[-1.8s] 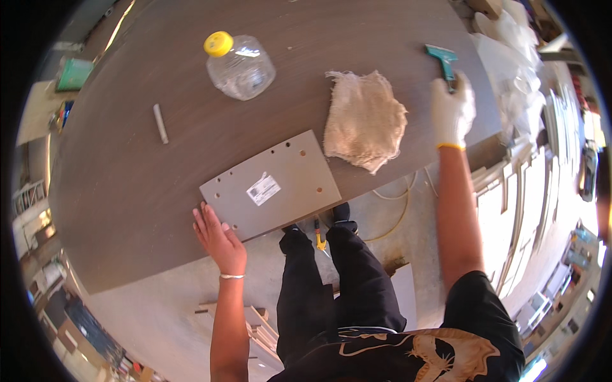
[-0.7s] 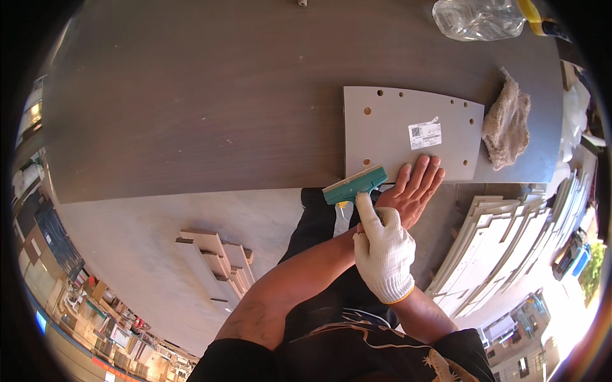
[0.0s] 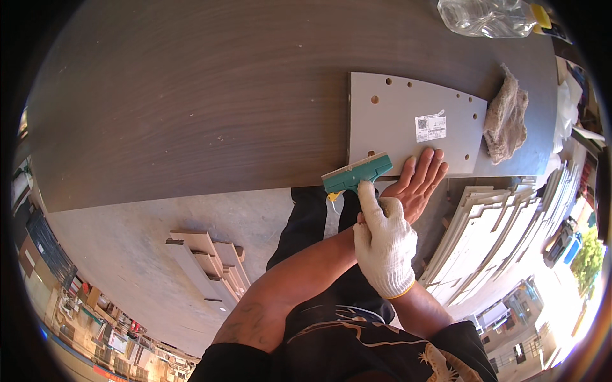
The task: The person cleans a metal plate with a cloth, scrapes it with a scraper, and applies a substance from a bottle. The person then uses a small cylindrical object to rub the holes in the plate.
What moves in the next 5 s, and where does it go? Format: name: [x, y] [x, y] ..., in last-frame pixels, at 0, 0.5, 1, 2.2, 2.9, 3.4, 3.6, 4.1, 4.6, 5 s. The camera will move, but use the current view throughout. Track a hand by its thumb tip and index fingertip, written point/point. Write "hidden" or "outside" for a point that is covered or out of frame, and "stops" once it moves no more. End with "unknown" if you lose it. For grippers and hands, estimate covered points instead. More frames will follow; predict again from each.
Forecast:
gray plate with holes and label: [417, 126] [417, 126] [417, 127] [418, 130] [414, 131] [410, 124] [407, 122] [410, 122] [412, 121] [404, 113]
teal scraper: [362, 185] [365, 183] [370, 190] [375, 119] [377, 93] [416, 35] [432, 82] [447, 138] [443, 148] [410, 117]
left hand: [440, 200]/[443, 159] [388, 181]/[432, 149] [413, 183]/[440, 162] [433, 200]/[440, 174] [423, 198]/[431, 182] [423, 190]/[436, 162] [426, 188]/[437, 158] [339, 202]/[320, 170] [353, 192]/[348, 160] [438, 189]/[447, 156]
right hand: [366, 225]/[364, 185] [368, 218]/[367, 180] [375, 223]/[373, 186] [384, 163]/[380, 126] [393, 135]/[383, 98] [427, 65]/[423, 23] [445, 124]/[444, 83] [453, 167]/[454, 132] [456, 166]/[448, 138] [441, 130]/[416, 115]

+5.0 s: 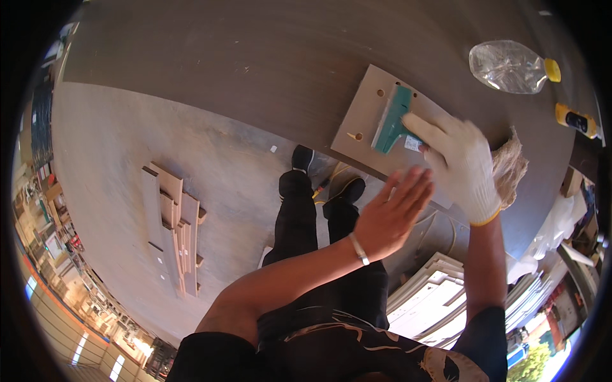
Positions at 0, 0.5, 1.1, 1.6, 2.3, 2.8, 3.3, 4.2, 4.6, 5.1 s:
teal scraper: [408, 125] [389, 112] [383, 127] [382, 114] [376, 121] [368, 138] [369, 142] [489, 221] [520, 196] [516, 156]
left hand: [411, 214]/[431, 183] [445, 201]/[458, 168] [440, 208]/[451, 177] [444, 205]/[455, 174] [445, 203]/[455, 181] [455, 196]/[464, 170] [459, 194]/[462, 166] [355, 169]/[345, 130] [343, 161]/[336, 123] [341, 165]/[334, 126]
right hand: [432, 149]/[415, 123] [419, 126]/[387, 110] [415, 138]/[382, 127] [410, 123]/[383, 112] [404, 139]/[372, 127] [402, 154]/[369, 137] [394, 169]/[366, 148] [475, 241]/[492, 219] [512, 209]/[525, 197] [509, 173]/[524, 157]

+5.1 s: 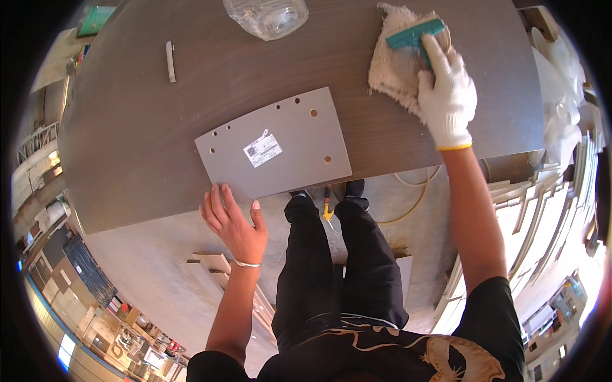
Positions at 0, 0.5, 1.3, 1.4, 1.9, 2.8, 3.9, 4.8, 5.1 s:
teal scraper: [421, 48] [364, 200] [359, 178] [359, 174] [358, 170] [355, 166] [352, 137] [488, 56] [480, 30]
left hand: [257, 200]/[227, 181] [300, 137]/[281, 99] [304, 137]/[283, 98] [304, 136]/[282, 98] [304, 137]/[283, 100] [304, 138]/[283, 101] [306, 142]/[285, 104] [340, 146]/[325, 105] [347, 150]/[345, 119]
right hand: [433, 71]/[429, 38] [356, 231]/[359, 204] [353, 211]/[365, 179] [351, 205]/[361, 177] [352, 194]/[363, 165] [353, 197]/[361, 165] [345, 152]/[355, 130] [482, 65]/[496, 54] [480, 41]/[485, 28]

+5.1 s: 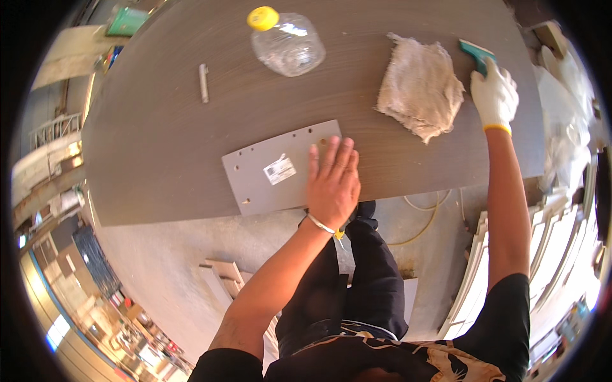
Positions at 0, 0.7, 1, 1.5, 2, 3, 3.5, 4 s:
gray plate with holes and label: [288, 167] [295, 171] [299, 169] [306, 167] [279, 144] [275, 148] stops
beige cloth: [421, 88] [422, 82] [428, 80] [434, 80] [428, 84] [396, 125] [384, 134] [409, 146]
clear plastic bottle with yellow cap: [287, 43] [287, 43] [287, 43] [287, 43] [287, 43] [290, 41] [318, 47] [268, 52]
left hand: [354, 174]/[353, 148] [314, 178]/[300, 154] [311, 199]/[289, 173] [274, 215]/[260, 192] [233, 185]/[235, 158] [295, 58]/[277, 40] [316, 86]/[333, 75] [282, 73]/[259, 50]
right hand: [480, 71]/[486, 57] [410, 124]/[406, 93] [423, 120]/[420, 87] [427, 126]/[427, 89] [419, 129]/[424, 89] [429, 145]/[419, 120] [420, 136]/[389, 117] [445, 168]/[429, 140]

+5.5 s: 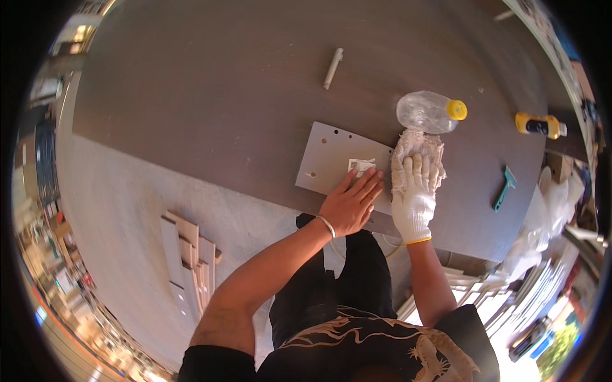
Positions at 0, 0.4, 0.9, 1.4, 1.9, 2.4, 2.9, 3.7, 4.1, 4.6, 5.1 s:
gray plate with holes and label: [355, 167] [358, 169] [360, 165] [359, 168] [360, 170] [369, 166] stops
beige cloth: [419, 159] [314, 124] [302, 161] [293, 174] [440, 201] [328, 195] [406, 205] [312, 184] [311, 191] [428, 149] [358, 201]
left hand: [371, 203]/[381, 178] [374, 211]/[381, 185] [376, 210]/[384, 186] [374, 208]/[381, 181] [361, 149]/[378, 125] [351, 142]/[370, 121] [346, 139]/[365, 121] [347, 137]/[367, 119] [346, 137]/[365, 119] [346, 141]/[368, 122] [358, 143]/[376, 124]
right hand: [398, 190]/[407, 163] [312, 153]/[306, 134] [312, 175]/[295, 167] [303, 192]/[290, 181] [411, 234]/[421, 213] [311, 201]/[316, 183] [367, 207]/[381, 190] [281, 191]/[292, 167] [297, 212]/[292, 189] [404, 153]/[415, 134] [331, 214]/[341, 191]

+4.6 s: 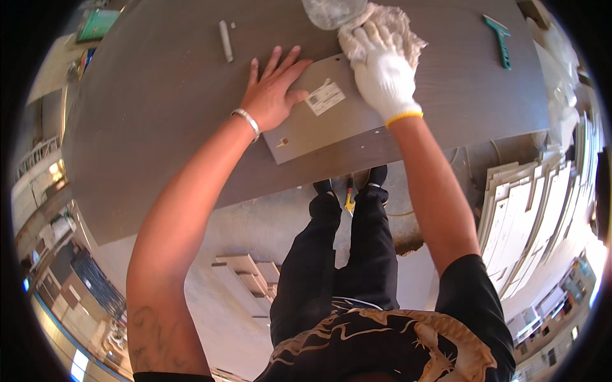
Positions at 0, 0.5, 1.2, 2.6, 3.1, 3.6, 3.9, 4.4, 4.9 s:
gray plate with holes and label: [327, 103] [336, 100] [333, 100] [321, 123] [316, 132] [306, 152] [311, 150] [315, 144] [329, 124]
beige cloth: [382, 40] [350, 141] [360, 144] [444, 58] [443, 75] stops
left hand: [300, 92]/[308, 61] [313, 86]/[318, 57] [302, 92]/[311, 62] [350, 118]/[331, 89] [349, 126]/[325, 105] [336, 150]/[310, 123] [338, 148]/[314, 122] [343, 140]/[321, 116] [369, 113]/[352, 86]
right hand: [363, 62]/[361, 37] [334, 173]/[325, 143] [363, 178]/[350, 152] [435, 89]/[437, 58] [517, 21]/outside unknown

